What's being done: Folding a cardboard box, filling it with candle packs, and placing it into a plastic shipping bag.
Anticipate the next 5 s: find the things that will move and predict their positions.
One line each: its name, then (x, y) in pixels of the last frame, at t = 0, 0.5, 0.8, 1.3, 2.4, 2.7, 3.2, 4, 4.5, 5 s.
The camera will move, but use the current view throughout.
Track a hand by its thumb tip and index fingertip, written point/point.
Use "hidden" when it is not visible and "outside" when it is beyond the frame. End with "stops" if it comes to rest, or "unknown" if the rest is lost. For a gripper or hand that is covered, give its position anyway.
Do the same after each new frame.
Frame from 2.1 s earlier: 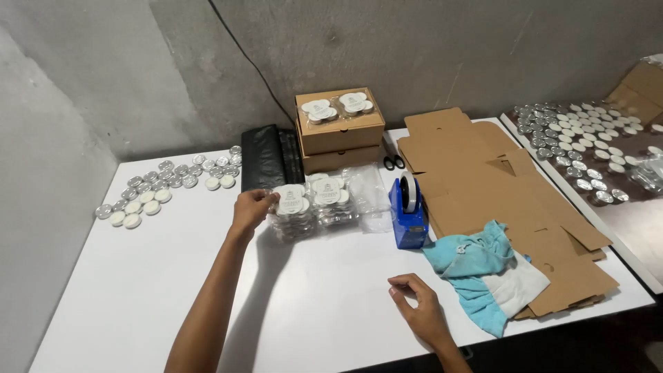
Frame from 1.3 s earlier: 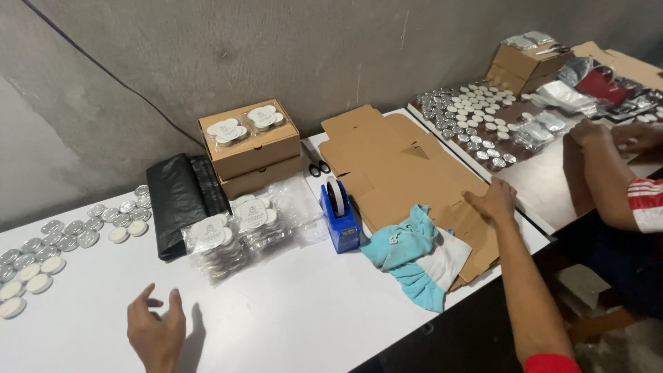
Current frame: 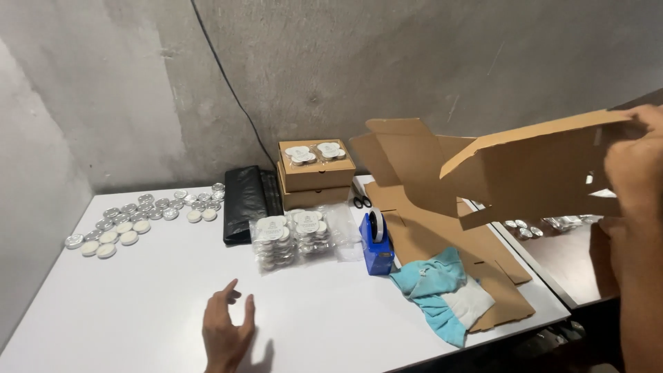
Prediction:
brown cardboard mailer box: (497, 171) (338, 265) (265, 326) (265, 339) (262, 343) (262, 343) (258, 339) (260, 343) (258, 342) (248, 339)
left hand: (249, 297)/(236, 281) (190, 350)/(172, 326) outside outside (303, 268)/(324, 256) (306, 268)/(323, 259) (306, 271)/(325, 260) (307, 274)/(323, 268) (299, 263)/(314, 245) (284, 248)/(297, 235)
right hand: (639, 150)/(634, 145) (485, 186)/(477, 171) (373, 228)/(375, 216) (326, 261)/(321, 248) outside/(355, 359) outside/(363, 372) (345, 372)/(347, 336) outside/(355, 361) (345, 364)/(355, 356) (342, 365)/(342, 349)

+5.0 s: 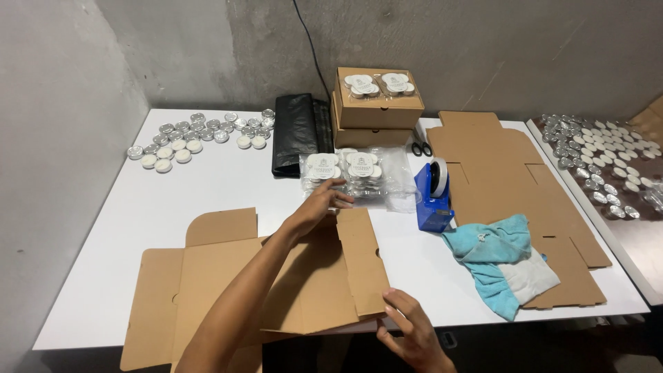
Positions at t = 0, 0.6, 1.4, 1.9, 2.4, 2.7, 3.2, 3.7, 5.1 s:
brown cardboard mailer box: (290, 282) (301, 256) (304, 248) (306, 249) (302, 252) (301, 267) stops
clear pack of white candles: (364, 165) (364, 165) (364, 165) (364, 165) (364, 165) (364, 165) (363, 164) (363, 241) (373, 282)
clear pack of white candles: hidden hidden hidden hidden hidden hidden hidden (361, 172) (376, 165)
left hand: (332, 195)/(346, 182) (261, 260)/(252, 234) (259, 290)/(251, 263) (310, 240)/(299, 204) (297, 249)/(295, 223) (302, 266)/(294, 242) (308, 264)/(298, 240) stops
right hand: (379, 322)/(383, 309) (364, 313)/(365, 296) (380, 289)/(394, 283) (382, 284)/(394, 282) (386, 303)/(393, 268) (395, 253)/(396, 227) (366, 175)/(365, 154) (373, 227)/(358, 226) (384, 168)/(376, 154)

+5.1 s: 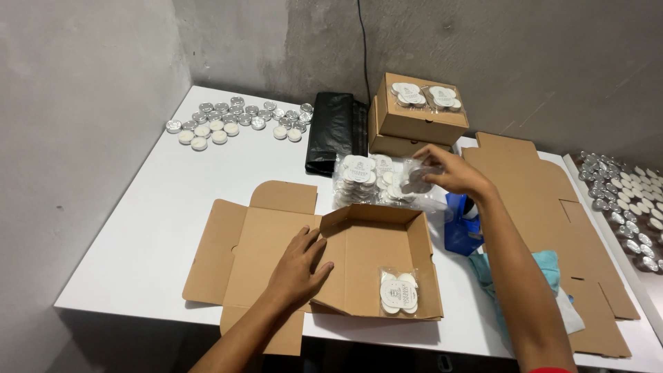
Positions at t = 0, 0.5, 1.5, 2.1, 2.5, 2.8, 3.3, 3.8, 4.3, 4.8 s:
clear pack of white candles: (416, 177) (397, 253) stops
clear pack of white candles: (358, 170) (358, 170) (365, 173) (363, 295) (359, 289) stops
clear pack of white candles: hidden hidden hidden (356, 178) (356, 178) (353, 177) (359, 234) (359, 252) (358, 244) (358, 244)
clear pack of white candles: hidden hidden hidden hidden hidden hidden (352, 179) (352, 179) (352, 178) (367, 241)
right hand: (421, 181)/(415, 166) (382, 254)/(382, 252) (370, 172)/(367, 156) (358, 294)/(352, 295) (358, 214)/(349, 204) (355, 182)/(357, 163) (356, 224)/(347, 220) (360, 253)/(343, 257) (350, 183)/(350, 161) (372, 232)/(356, 222)

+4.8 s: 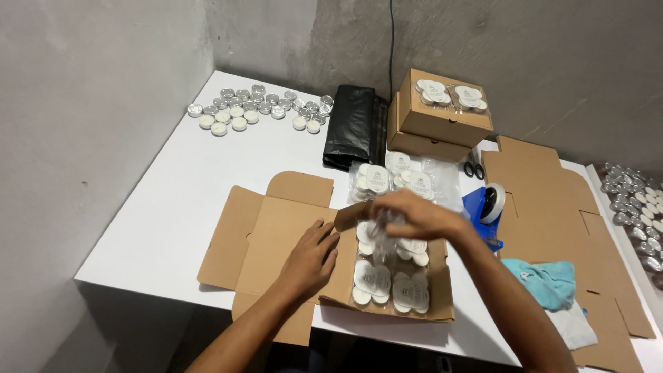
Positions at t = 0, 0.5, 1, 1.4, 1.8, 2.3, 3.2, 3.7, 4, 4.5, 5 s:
clear pack of white candles: (383, 236) (378, 284) stops
clear pack of white candles: (372, 178) (372, 178) (369, 177) (384, 180) (375, 245) (375, 234) stops
clear pack of white candles: hidden hidden hidden hidden (370, 183) (369, 184) (410, 236) (413, 246) stops
clear pack of white candles: hidden hidden hidden hidden hidden hidden (368, 189) (368, 189) (368, 189) (365, 189) (413, 271)
left hand: (337, 250)/(338, 235) (337, 252)/(339, 236) (336, 251)/(337, 236) (336, 251)/(337, 235) (337, 250)/(338, 235) (336, 253)/(338, 236) (336, 251)/(338, 235) (336, 251)/(338, 236) (337, 251)/(338, 235) (342, 256)/(359, 238) (340, 260)/(359, 233)
right hand: (388, 227)/(372, 216) (375, 288)/(357, 290) (367, 185)/(367, 161) (392, 177)/(389, 168) (367, 235)/(362, 235) (369, 179)/(367, 169) (410, 220)/(401, 223) (408, 248)/(396, 252) (392, 204)/(387, 201) (373, 195)/(370, 183) (416, 256)/(409, 253)

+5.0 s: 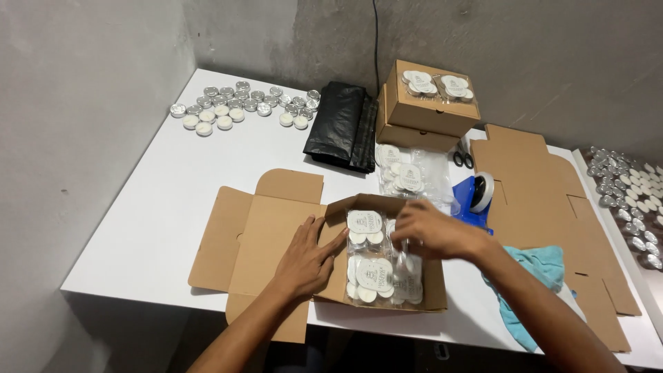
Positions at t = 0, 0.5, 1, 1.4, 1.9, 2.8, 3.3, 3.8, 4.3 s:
clear pack of white candles: (400, 234) (400, 234) (400, 234) (400, 234) (400, 234) (400, 234) (400, 234) (411, 241) (414, 242)
clear pack of white candles: (405, 264) (408, 288) (408, 286) (408, 284) (408, 284) hidden hidden hidden hidden
clear pack of white candles: (406, 178) (406, 178) (406, 178) (406, 178) (418, 180) (409, 288) (411, 285) (417, 284) (417, 284)
left hand: (332, 257)/(350, 229) (334, 257)/(348, 229) (333, 256)/(349, 233) (343, 268)/(352, 236) (347, 271)/(353, 235) (356, 277)/(350, 235) (358, 283)/(354, 242) (362, 279)/(356, 235) (359, 278)/(358, 237)
right hand: (407, 249)/(400, 247) (412, 282)/(397, 284) (371, 292)/(360, 283) (406, 191)/(401, 168) (422, 168)/(420, 165) (406, 281)/(396, 280) (391, 289)/(391, 280) (401, 226)/(397, 219) (383, 237)/(372, 225)

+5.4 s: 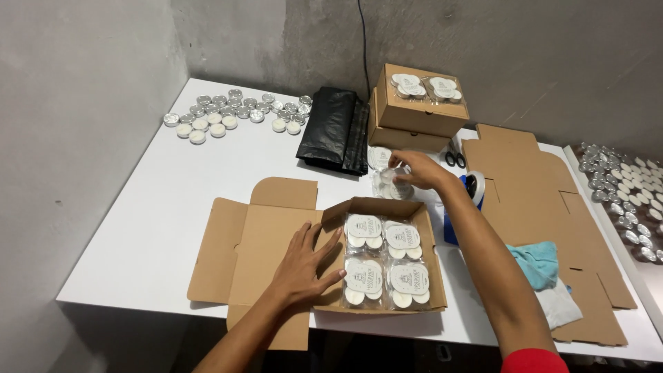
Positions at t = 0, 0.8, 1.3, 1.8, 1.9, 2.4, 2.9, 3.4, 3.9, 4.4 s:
clear pack of white candles: (395, 181) (400, 236) stops
clear pack of white candles: hidden (392, 186) (392, 186) (392, 186) (392, 186) (387, 183) (397, 177) (359, 241) (366, 233) (366, 233)
left hand: (345, 274)/(342, 231) (346, 274)/(346, 236) (349, 292)/(349, 241) (349, 294)/(348, 240) (349, 294)/(348, 240) (347, 279)/(347, 236) (346, 272)/(344, 233) (344, 270)/(339, 241) (340, 273)/(340, 242) (338, 271)/(338, 240)
right hand: (394, 183)/(391, 170) (402, 245)/(380, 243) (397, 287)/(395, 283) (407, 226)/(401, 217) (404, 218)/(399, 210) (392, 199)/(381, 164) (404, 173)/(398, 159) (352, 230)/(347, 232) (386, 182)/(377, 172) (393, 190)/(389, 173)

